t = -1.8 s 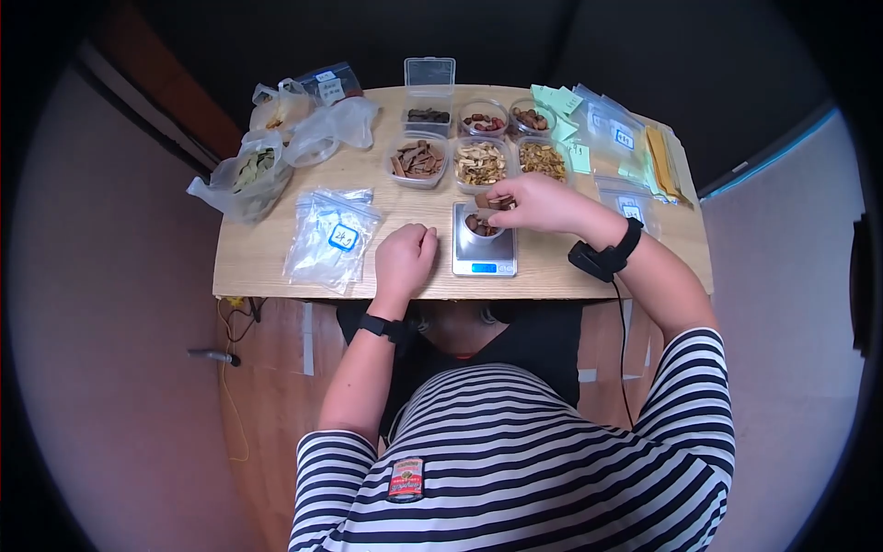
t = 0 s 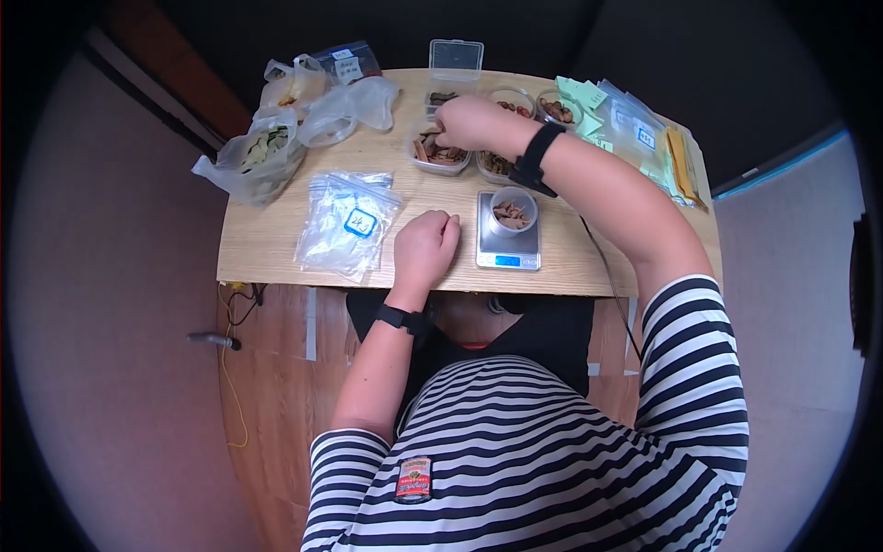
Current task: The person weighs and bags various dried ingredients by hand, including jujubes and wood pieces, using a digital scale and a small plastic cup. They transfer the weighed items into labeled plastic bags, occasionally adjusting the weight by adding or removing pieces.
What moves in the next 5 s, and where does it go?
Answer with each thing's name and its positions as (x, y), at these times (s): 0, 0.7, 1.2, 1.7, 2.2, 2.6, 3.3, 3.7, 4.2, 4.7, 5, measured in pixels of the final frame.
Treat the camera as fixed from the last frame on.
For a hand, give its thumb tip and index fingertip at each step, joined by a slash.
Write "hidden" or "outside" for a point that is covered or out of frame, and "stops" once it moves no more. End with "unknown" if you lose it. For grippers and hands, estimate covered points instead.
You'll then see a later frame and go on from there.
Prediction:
left hand: (457, 219)/(446, 231) (456, 207)/(453, 223) (451, 211)/(451, 227) (451, 213)/(451, 227) (453, 213)/(451, 229) (454, 214)/(450, 229) (457, 216)/(452, 229) (457, 216)/(452, 230) (457, 219)/(452, 228) (393, 219)/(378, 217) (386, 221)/(382, 224)
right hand: (442, 137)/(448, 128) (529, 210)/(527, 204) (537, 196)/(539, 194) (464, 128)/(466, 128) (500, 174)/(500, 169) (511, 210)/(512, 203) (448, 130)/(455, 130) (504, 129)/(504, 133) (555, 236)/(552, 237) (558, 238)/(557, 240) (563, 240)/(560, 241)

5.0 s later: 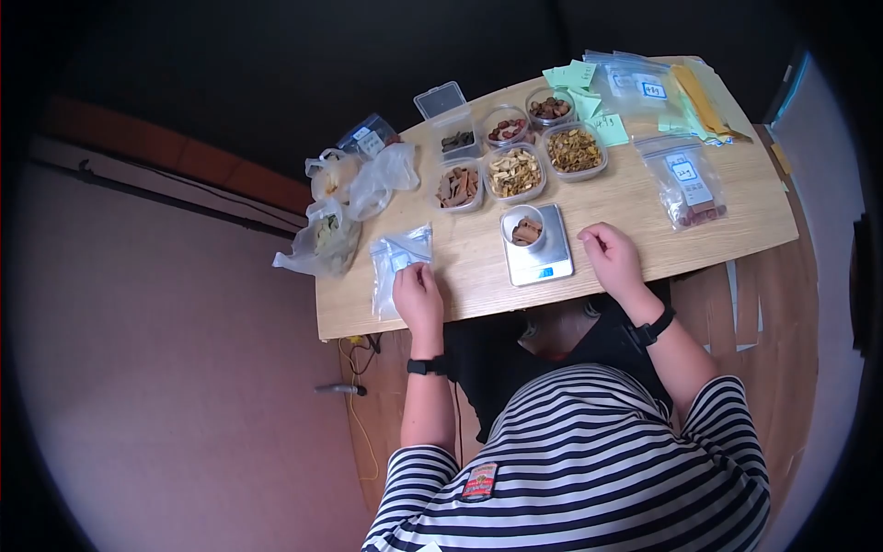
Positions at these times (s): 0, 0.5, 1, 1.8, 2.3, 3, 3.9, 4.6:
small clear plastic cup: (524, 229) (524, 229) (524, 229) (522, 228) (517, 243) (496, 234) (531, 223) (532, 226)
clear zip bag with blue-edged label: (403, 269) (480, 293) (474, 291) (465, 246) (470, 237) (462, 246) (455, 242) (457, 272)
bunch of brown bark pieces: (526, 232) (526, 232) (526, 232) (523, 230) (523, 246) hidden hidden (476, 285)
left hand: (427, 268)/(425, 270) (501, 332)/(499, 327) (458, 307)/(460, 319) (469, 251)/(463, 255) (485, 236)/(486, 230) (482, 232)/(491, 223) (439, 232)/(454, 226) (453, 269)/(469, 254)
right hand: (583, 238)/(582, 240) (492, 303)/(503, 317) (503, 300)/(516, 306) (519, 254)/(534, 206) (520, 270)/(526, 219) (522, 249)/(491, 212) (536, 249)/(542, 203) (479, 304)/(469, 265)

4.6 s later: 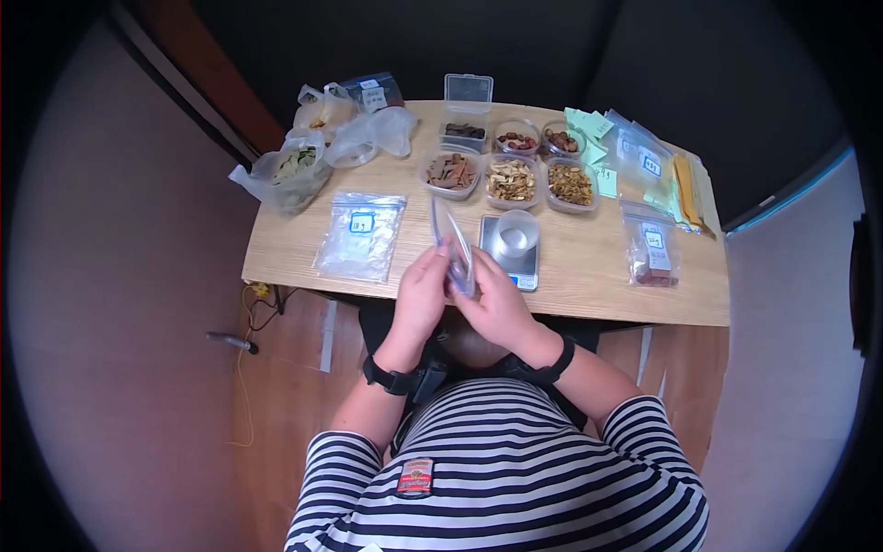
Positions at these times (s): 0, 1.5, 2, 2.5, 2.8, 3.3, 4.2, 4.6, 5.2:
clear zip bag with blue-edged label: (453, 248) (603, 284) (649, 245) stops
bunch of brown bark pieces: (459, 269) hidden (651, 274) (659, 270) stops
left hand: (440, 246)/(455, 237) (479, 278)/(479, 278) (454, 252)/(451, 262) (463, 256)/(457, 263) (443, 251)/(435, 249) (373, 248)/(364, 248) (351, 249)/(350, 250) (443, 254)/(433, 240) (506, 253)/(501, 234)
right hand: (456, 289)/(459, 247) (638, 265)/(626, 273) (681, 215)/(675, 218) (638, 242)/(653, 231) (601, 260)/(607, 252) (577, 269)/(580, 275) stops

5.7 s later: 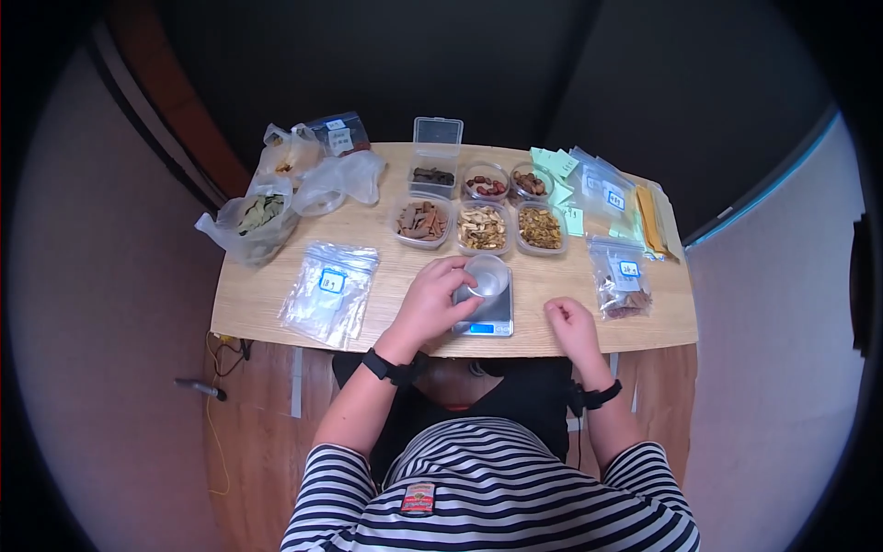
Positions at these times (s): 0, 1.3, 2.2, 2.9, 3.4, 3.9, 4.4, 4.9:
small clear plastic cup: (484, 279) (474, 255) (466, 247) (473, 259) (476, 273) (476, 273) (473, 267) (471, 265)
dark wood pieces: hidden (429, 175) (452, 166) (473, 261) (476, 278) (476, 278) (474, 272) (472, 269)
few reddish-brown bark pieces: hidden hidden hidden hidden hidden (420, 226) (434, 199) (486, 250)
left hand: (477, 302)/(470, 284) (463, 272)/(459, 255) (457, 267)/(447, 248) (465, 278)/(453, 259) (466, 289)/(458, 269) (467, 290)/(455, 270) (463, 284)/(452, 264) (464, 282)/(454, 262)
right hand: (549, 305)/(550, 304) (426, 176)/(430, 167) (448, 176)/(454, 169) (477, 246)/(484, 235) (424, 227)/(410, 212) (426, 230)/(414, 215) (424, 208)/(419, 198) (478, 257)/(473, 241)

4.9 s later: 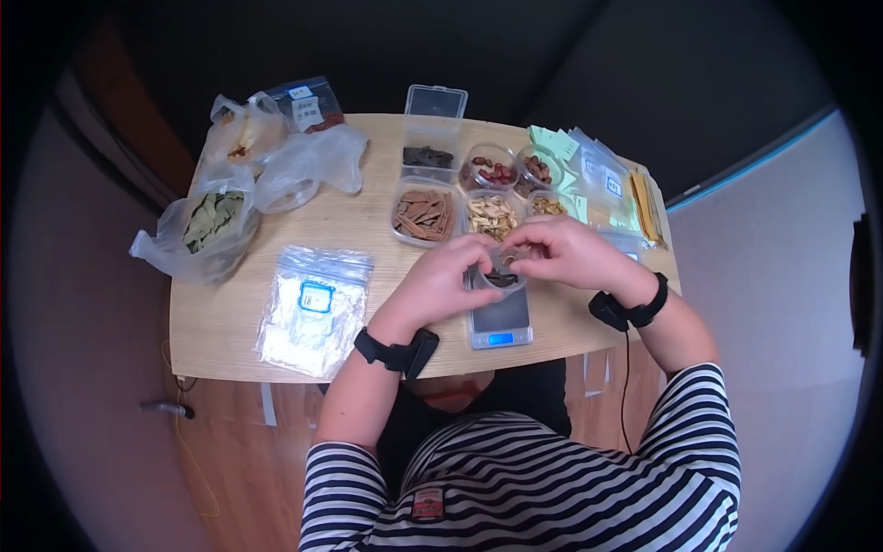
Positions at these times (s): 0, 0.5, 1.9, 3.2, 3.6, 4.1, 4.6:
small clear plastic cup: (497, 273) (513, 281) (513, 290) stops
dark wood pieces: (499, 279) (512, 286) (516, 293) stops
few reddish-brown bark pieces: (515, 255) (517, 274) (509, 292) (510, 291) (479, 225) hidden hidden
left hand: (495, 296)/(481, 272) (511, 306)/(498, 281) (428, 313)/(415, 320) stops
right hand: (517, 270)/(507, 248) (529, 290)/(522, 265) (558, 301)/(555, 302) (529, 299)/(524, 288) (500, 237)/(501, 226) (546, 262)/(542, 259) (548, 311)/(547, 316)

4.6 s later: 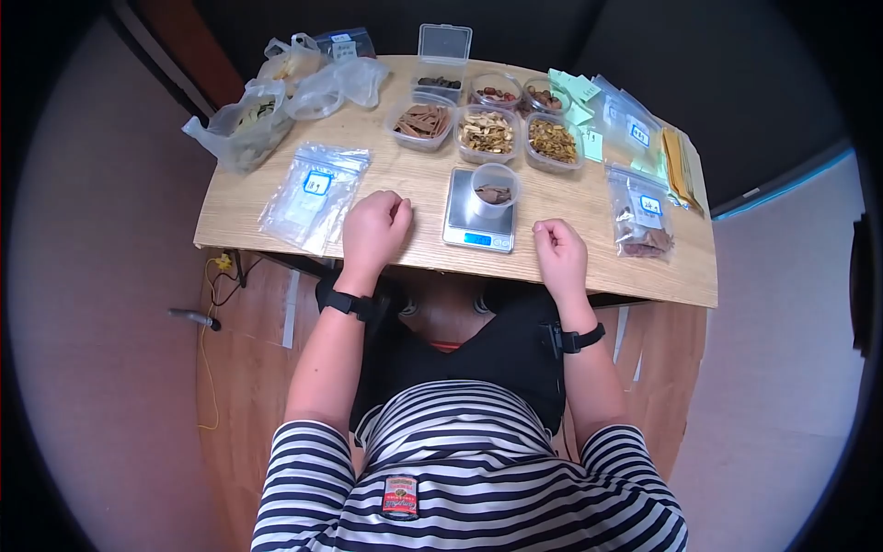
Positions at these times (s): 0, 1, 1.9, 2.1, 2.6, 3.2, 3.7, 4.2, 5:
clear zip bag with blue-edged and white labels: (313, 196) (313, 196) (313, 196) (313, 196) (313, 196) (317, 191) (334, 196) (417, 260) (412, 253)
left hand: (407, 203)/(398, 211) (405, 201)/(396, 209) (403, 201)/(396, 208) (403, 202)/(396, 209) (397, 199)/(390, 201) (327, 205)/(318, 206) (344, 230)/(338, 224) (417, 304)/(403, 297) (414, 276)/(418, 282)
right hand: (537, 225)/(538, 234) (496, 188)/(494, 175) (448, 110)/(452, 109) (491, 115)/(491, 116) (558, 214)/(550, 215) (553, 216)/(548, 219) (556, 225)/(541, 232) (450, 263)/(445, 270) (426, 295)/(427, 292)

